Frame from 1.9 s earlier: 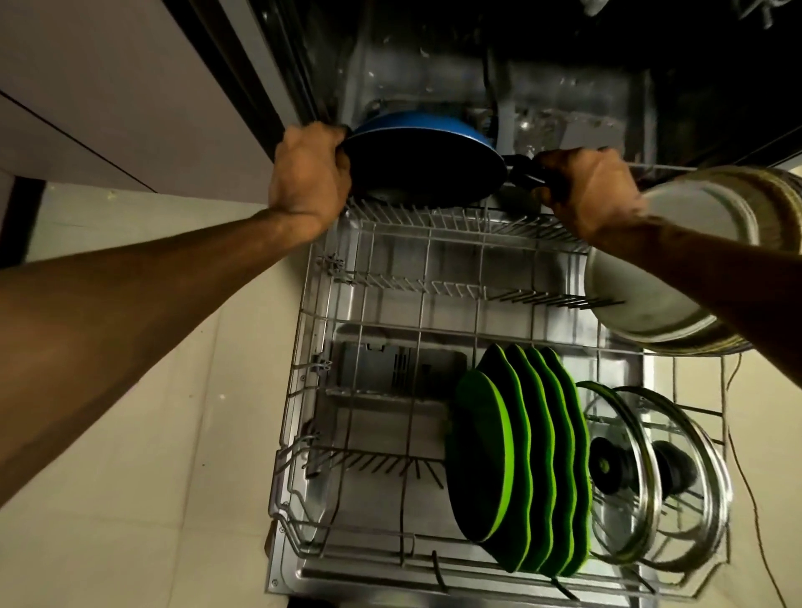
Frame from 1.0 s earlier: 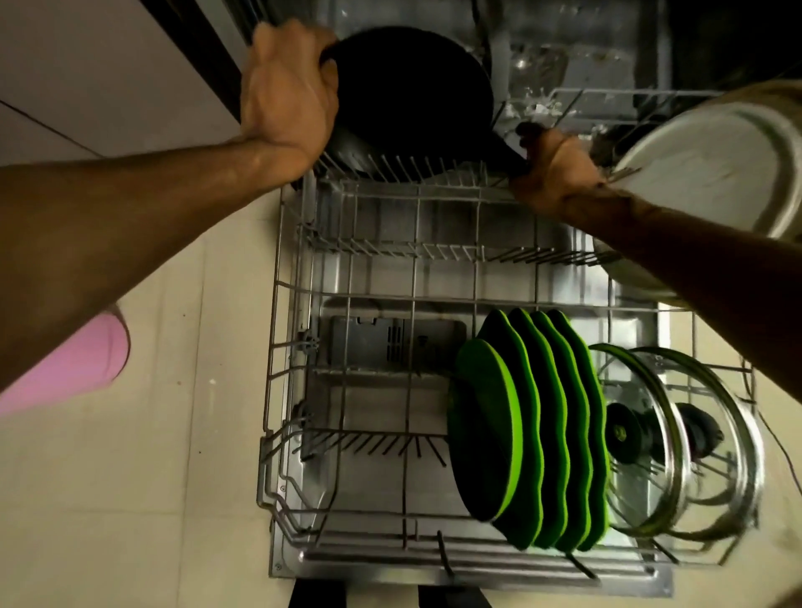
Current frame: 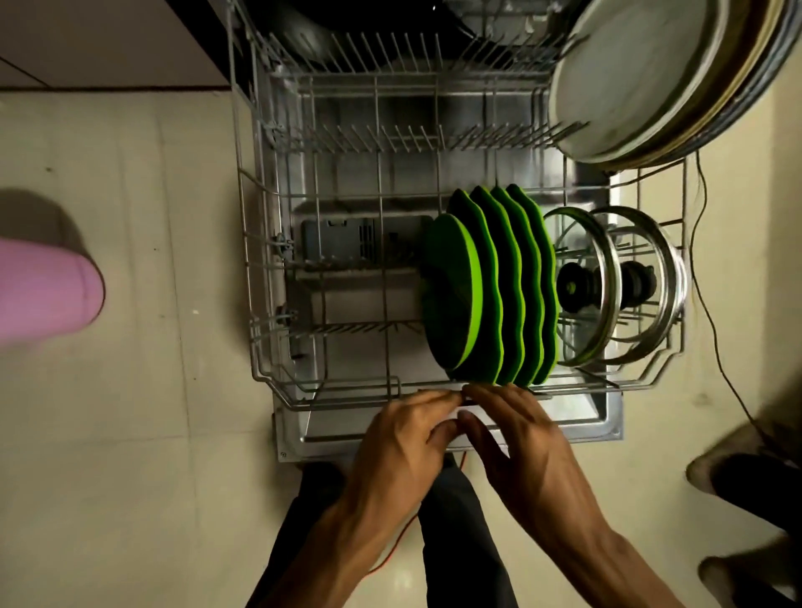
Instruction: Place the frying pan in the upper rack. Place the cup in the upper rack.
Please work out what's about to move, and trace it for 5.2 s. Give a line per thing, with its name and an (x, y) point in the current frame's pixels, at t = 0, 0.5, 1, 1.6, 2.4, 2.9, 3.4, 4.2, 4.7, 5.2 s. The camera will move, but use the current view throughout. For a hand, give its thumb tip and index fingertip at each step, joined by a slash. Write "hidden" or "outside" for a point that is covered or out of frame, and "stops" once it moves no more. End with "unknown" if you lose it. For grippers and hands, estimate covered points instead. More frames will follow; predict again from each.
wire dishwasher plate rack: (461, 203) (465, 165) outside outside outside hidden hidden hidden hidden hidden
wire dishwasher cup rack: hidden hidden hidden outside outside outside outside (509, 32) (502, 108) (535, 27)
left hand: (460, 411)/(472, 385) (438, 382)/(458, 357) (428, 141)/(451, 131) (424, 100)/outside (459, 15)/outside unknown
right hand: (464, 419)/(463, 385) (489, 386)/(467, 368) (481, 151)/(455, 142) (471, 111)/outside (459, 5)/outside outside outside unknown

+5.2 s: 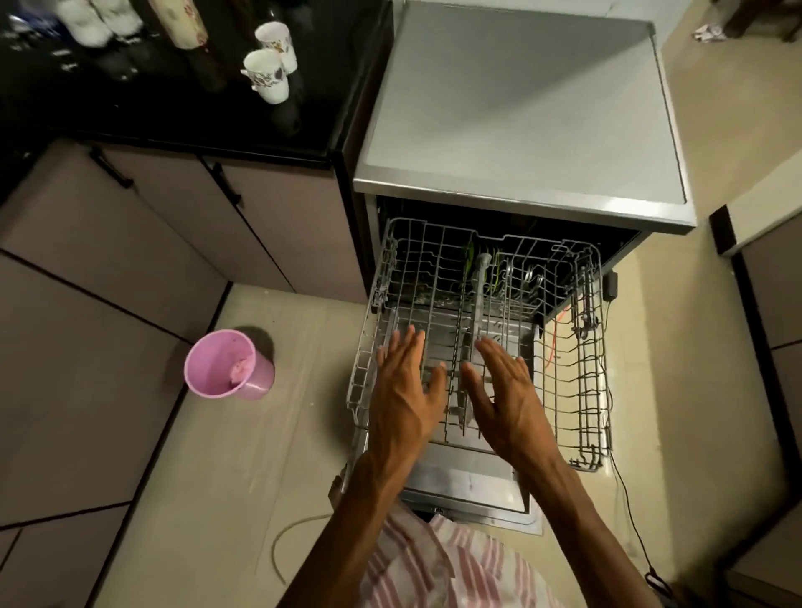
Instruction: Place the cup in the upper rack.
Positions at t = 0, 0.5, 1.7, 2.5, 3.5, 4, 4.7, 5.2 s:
left hand: (441, 357)/(416, 321) (287, 326)/(257, 287) (36, 244)/(13, 209) (12, 112)/(16, 94) (104, 14)/(100, 10) (158, 18)/(144, 16) (190, 19)/(157, 1) (185, 13)/outside
right hand: (463, 364)/(474, 334) (323, 326)/(350, 275) (38, 216)/(94, 172) (26, 85)/(88, 72) outside outside outside outside

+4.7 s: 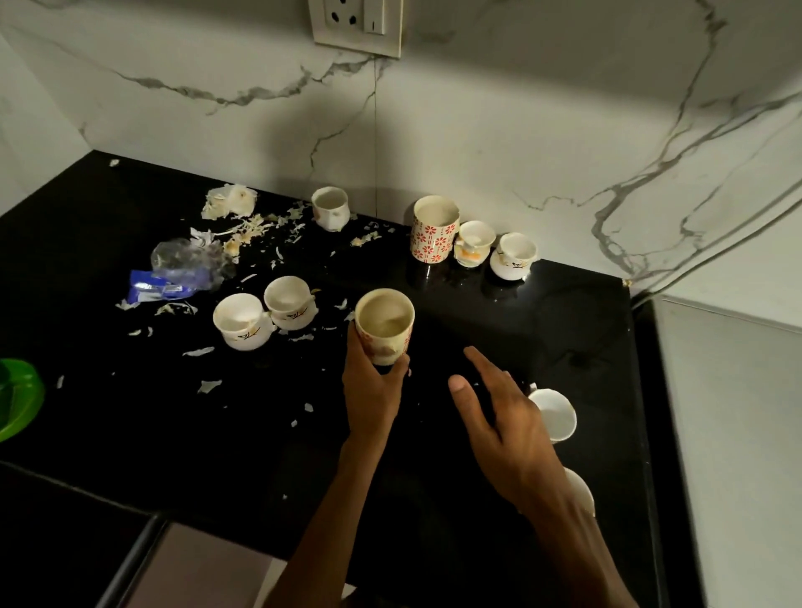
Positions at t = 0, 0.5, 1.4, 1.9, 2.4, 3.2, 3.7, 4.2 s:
red floral mug with broken handle: (383, 325) (379, 322) (360, 366) (363, 416) (376, 457) (523, 562) outside outside
red floral mug: (434, 229) (434, 229) (427, 276) (426, 351) (437, 358) outside outside outside
left hand: (408, 355)/(359, 318) (406, 351)/(362, 315) (394, 412)/(350, 357) (402, 469)/(356, 409) (426, 507)/(361, 442) outside/(493, 522) outside outside
right hand: (458, 383)/(464, 342) (430, 271)/(443, 253) (416, 296)/(434, 277) (398, 380)/(456, 333) (405, 395)/(455, 351) outside outside outside

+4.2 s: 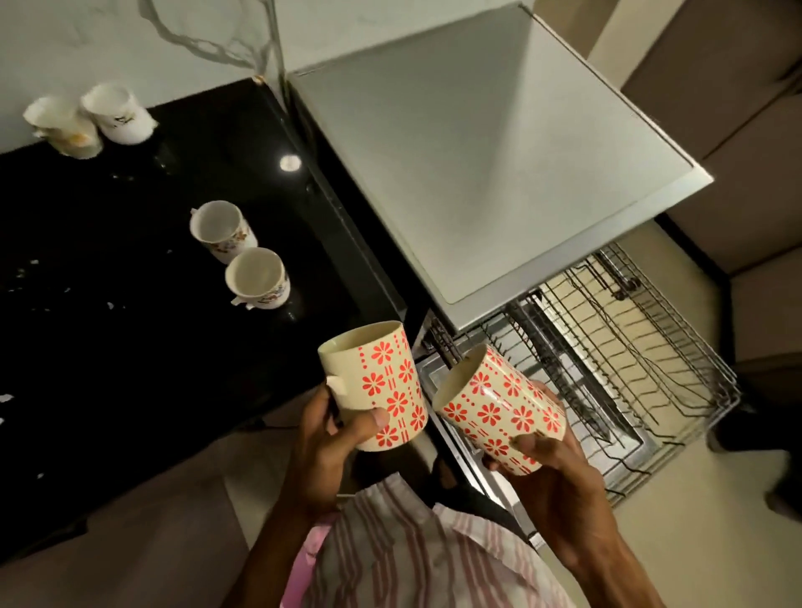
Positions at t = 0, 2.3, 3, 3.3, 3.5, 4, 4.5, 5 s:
red floral mug with broken handle: (373, 384) hidden (539, 366) (517, 354) (513, 350) (515, 340) stops
red floral mug: (499, 409) (493, 312) stops

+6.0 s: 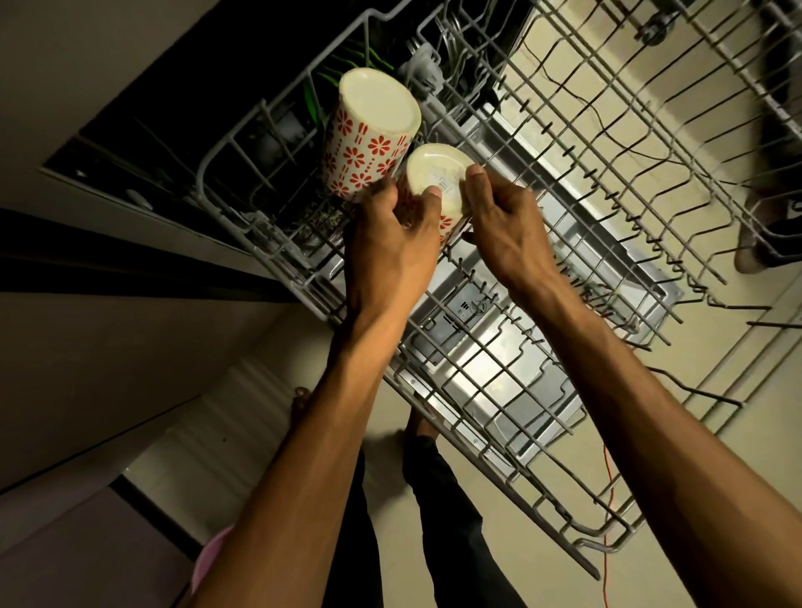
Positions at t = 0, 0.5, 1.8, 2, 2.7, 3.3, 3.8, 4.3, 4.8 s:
left hand: (434, 187)/(415, 171) (458, 201)/(423, 167) unknown
right hand: (478, 173)/(457, 187) (496, 159)/(495, 153) unknown

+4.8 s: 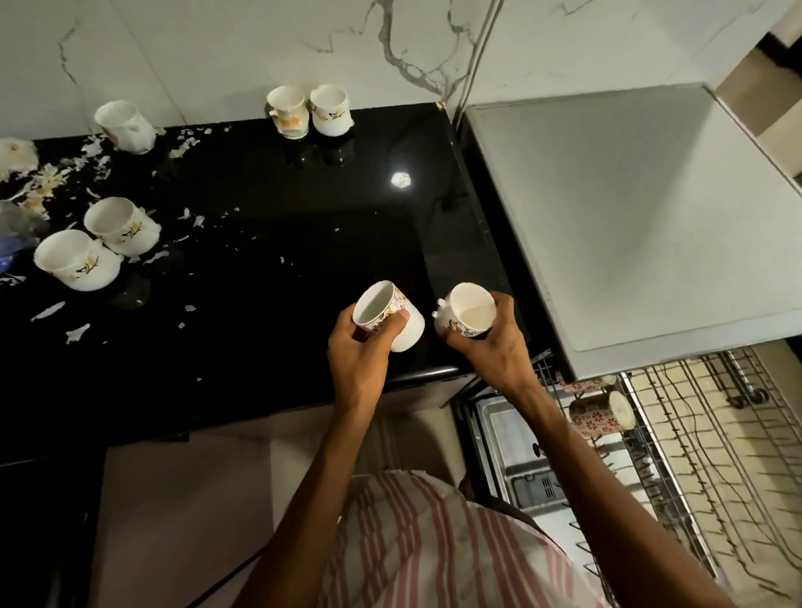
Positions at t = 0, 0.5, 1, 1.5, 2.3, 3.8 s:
small white ribbed teacup with dark floral pattern: (466, 311) (589, 388) (693, 488) (727, 523) (629, 459) (621, 457)
small white teacup with colorful floral band: (388, 315) (505, 365) (600, 454) (652, 500) (633, 488) (643, 502)
left hand: (399, 318)/(377, 303) (520, 367)/(504, 347) (620, 448)/(602, 431) (668, 489)/(657, 488) (640, 473)/(634, 472) (638, 482)/(646, 496)
right hand: (440, 330)/(481, 296) (564, 410)/(600, 376) (699, 493)/(675, 456) (766, 517)/(714, 500) (624, 477)/(633, 440) (670, 519)/(668, 498)

